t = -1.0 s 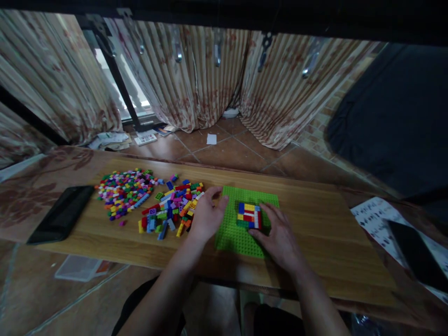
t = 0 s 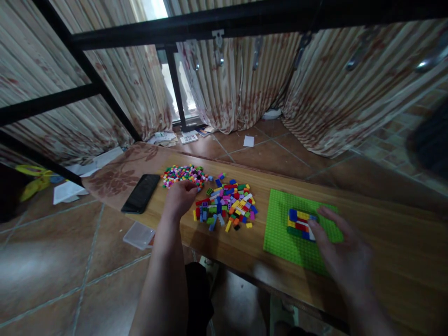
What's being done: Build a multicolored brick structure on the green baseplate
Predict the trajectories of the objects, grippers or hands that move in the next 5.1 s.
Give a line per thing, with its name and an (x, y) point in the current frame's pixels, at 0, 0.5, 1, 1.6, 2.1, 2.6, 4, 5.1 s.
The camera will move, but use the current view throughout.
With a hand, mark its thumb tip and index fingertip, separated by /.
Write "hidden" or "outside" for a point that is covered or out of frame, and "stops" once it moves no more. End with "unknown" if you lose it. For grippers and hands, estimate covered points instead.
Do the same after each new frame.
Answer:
long light blue brick: hidden hidden hidden (293, 212) (298, 221) (281, 214) (283, 218) (311, 226)
left hand: (196, 189)/(198, 189) (193, 197)/(194, 193) (199, 187)/(197, 187) (294, 219)/(291, 216) (300, 229)/(301, 225) (282, 220)/(284, 217) (276, 209)/(283, 214) (287, 221)/(293, 213)
right hand: (312, 222)/(318, 210) (306, 218)/(305, 212) (340, 217)/(337, 212) (293, 231)/(301, 207) (289, 229)/(293, 211) (273, 229)/(280, 208) (277, 226)/(285, 211) (305, 233)/(308, 216)

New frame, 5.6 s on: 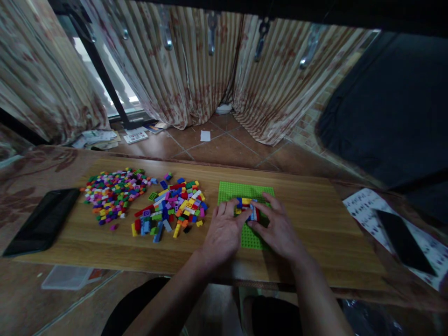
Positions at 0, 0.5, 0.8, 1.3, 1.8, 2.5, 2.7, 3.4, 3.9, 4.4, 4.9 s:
lime green brick: (157, 217) (157, 217) (157, 217) (157, 217) (157, 217) (157, 217) (157, 217) (157, 217) (157, 217) (161, 229) (190, 205)
long light blue brick: (158, 232) (158, 232) (158, 232) (158, 232) (158, 232) (158, 232) (158, 232) (158, 232) (158, 232) (171, 221) (184, 210)
left hand: (241, 223)/(251, 211) (241, 226)/(252, 211) (241, 225)/(252, 212) (241, 225)/(252, 213) (243, 226)/(253, 212) (208, 196)/(216, 189) (185, 185)/(191, 180) (130, 180)/(134, 174) (126, 180)/(131, 175) (129, 180)/(133, 175) (185, 197)/(186, 204)
right hand: (250, 221)/(250, 204) (254, 218)/(254, 200) (262, 207)/(257, 202) (257, 205)/(254, 203) (252, 202)/(254, 204) (243, 207)/(240, 204) (210, 226)/(203, 223) (176, 241)/(171, 239) (152, 249)/(163, 246) (163, 235)/(166, 243) (192, 213)/(191, 213)

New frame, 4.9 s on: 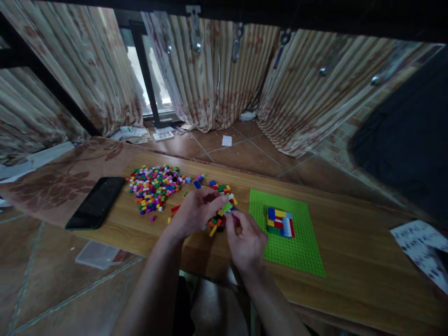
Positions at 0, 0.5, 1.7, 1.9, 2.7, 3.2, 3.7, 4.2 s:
lime green brick: (227, 207) hidden (259, 217) (282, 215) stops
long light blue brick: (218, 211) (230, 202) hidden hidden (225, 222) stops
left hand: (228, 199)/(226, 206) (239, 210)/(239, 203) (261, 214)/(261, 209) (261, 212)/(264, 208) (266, 227)/(275, 216) stops
right hand: (230, 216)/(227, 215) (240, 212)/(233, 207) (264, 222)/(258, 215) (286, 220)/(280, 214) (285, 220)/(277, 212) (284, 219)/(276, 213) (285, 219)/(274, 214) (292, 214)/(282, 208)

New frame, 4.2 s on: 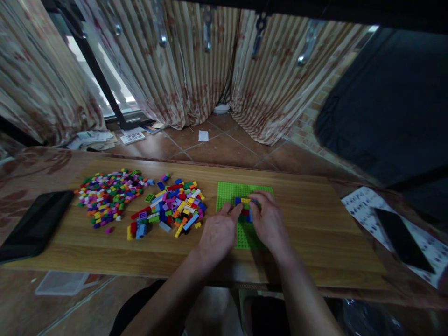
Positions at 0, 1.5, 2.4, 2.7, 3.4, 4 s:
long light blue brick: (192, 220) (192, 220) (192, 220) (192, 220) (182, 230) hidden
left hand: (232, 221)/(240, 205) (231, 219)/(238, 200) (160, 183)/(160, 177) (154, 183)/(154, 178) (141, 181)/(141, 178) (140, 182)/(139, 178)
right hand: (254, 202)/(247, 198) (274, 195)/(273, 193) (209, 229)/(200, 225) (201, 228)/(193, 217) (188, 222)/(182, 218) (174, 219)/(174, 216)

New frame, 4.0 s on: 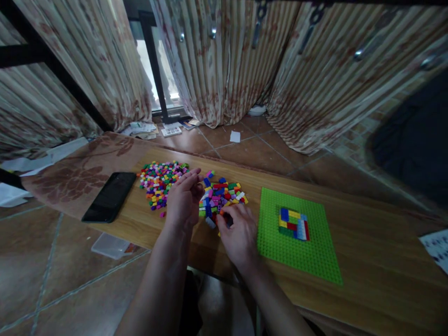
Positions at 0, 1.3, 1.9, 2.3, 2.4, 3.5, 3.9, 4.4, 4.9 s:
dark green brick: hidden hidden hidden hidden hidden hidden hidden (233, 175) (280, 210)
left hand: (202, 175)/(200, 170) (199, 181)/(201, 179) (212, 175)/(214, 166) (222, 177)/(224, 178) (222, 178)/(224, 184) (227, 188)/(234, 185) (230, 187)/(233, 187) (230, 178)/(233, 176) (279, 214)/(283, 210)
right hand: (221, 215)/(220, 213) (242, 217)/(238, 213) (250, 211)/(246, 207) (250, 208)/(246, 195) (249, 209)/(243, 196) (257, 206)/(250, 198) (254, 208)/(246, 199) (258, 208)/(249, 199) (298, 214)/(293, 203)

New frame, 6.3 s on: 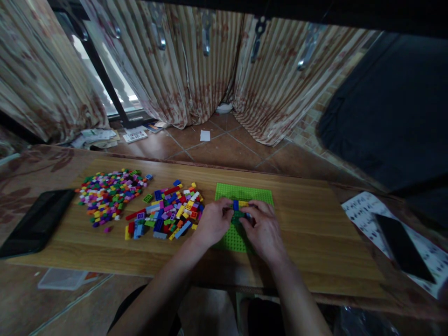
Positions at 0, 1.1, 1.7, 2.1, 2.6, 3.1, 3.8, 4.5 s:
left hand: (230, 212)/(237, 206) (237, 218)/(244, 211) (239, 217)/(245, 211) (241, 219)/(246, 211) (242, 217)/(246, 209) (242, 216)/(245, 209) (240, 213)/(243, 207) (213, 196)/(217, 193)
right hand: (243, 218)/(239, 212) (248, 223)/(249, 224) (248, 223)/(244, 212) (249, 222)/(245, 213) (252, 219)/(251, 207) (249, 210)/(259, 201) (249, 209)/(253, 202) (243, 210)/(255, 201)

